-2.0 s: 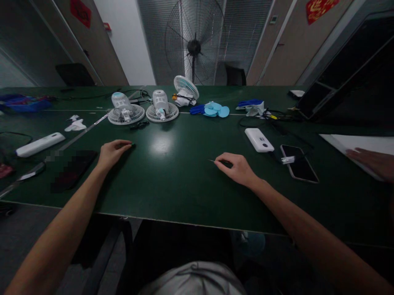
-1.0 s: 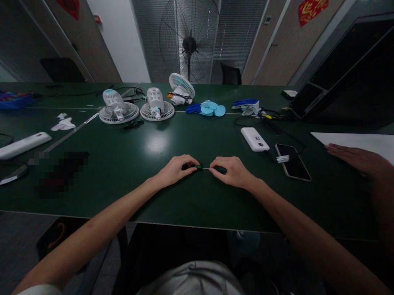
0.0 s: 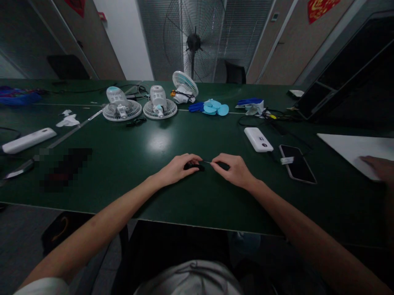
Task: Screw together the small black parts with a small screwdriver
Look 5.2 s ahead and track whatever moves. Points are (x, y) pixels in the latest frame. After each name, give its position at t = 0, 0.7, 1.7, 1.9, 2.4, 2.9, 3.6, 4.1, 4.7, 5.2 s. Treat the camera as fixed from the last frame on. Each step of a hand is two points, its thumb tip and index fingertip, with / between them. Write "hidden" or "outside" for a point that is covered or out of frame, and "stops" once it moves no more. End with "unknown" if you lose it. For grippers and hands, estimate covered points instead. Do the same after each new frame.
small black plastic part: (198, 167) (125, 143) (126, 143) (126, 143) (126, 143) (126, 143) (126, 142) (126, 142) (161, 153) (199, 167)
left hand: (198, 170)/(203, 162) (126, 146)/(125, 140) (114, 146)/(114, 144) (113, 143)/(112, 139) (120, 142)/(119, 136) (123, 142)/(121, 137) (126, 144)/(125, 137) (128, 144)/(126, 137) (163, 154)/(162, 151) (203, 171)/(204, 169)

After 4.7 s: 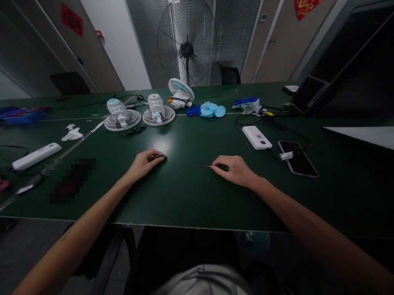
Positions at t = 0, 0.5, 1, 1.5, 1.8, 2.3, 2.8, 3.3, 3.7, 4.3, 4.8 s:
small black plastic part: (161, 158) (199, 169) (201, 169) (200, 169) (201, 169) (178, 162) (128, 151) stops
left hand: (163, 159)/(163, 157) (202, 173)/(204, 171) (203, 174)/(204, 170) (201, 174)/(205, 170) (201, 174)/(205, 168) (177, 164)/(182, 160) (127, 154)/(129, 149) (124, 155)/(121, 147) (121, 152)/(120, 150) (127, 152)/(128, 150) (126, 151)/(127, 148)

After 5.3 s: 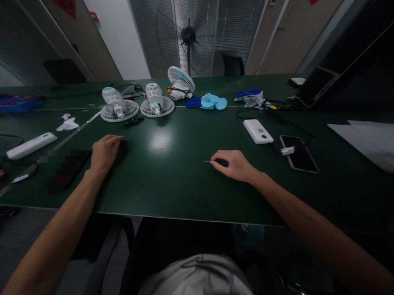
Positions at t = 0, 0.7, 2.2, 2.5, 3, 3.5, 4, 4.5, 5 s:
small black plastic part: (122, 140) (121, 142) hidden (140, 147) (197, 164) (196, 164) stops

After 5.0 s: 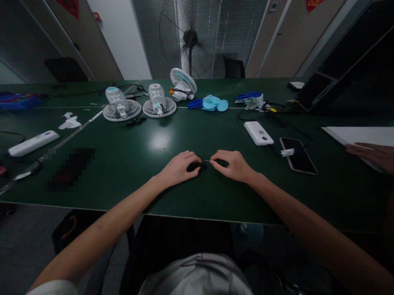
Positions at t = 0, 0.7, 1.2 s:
small black plastic part: (196, 165) (121, 140) (124, 140)
left hand: (199, 169)/(202, 165) (122, 143)/(124, 138) (115, 144)/(115, 140)

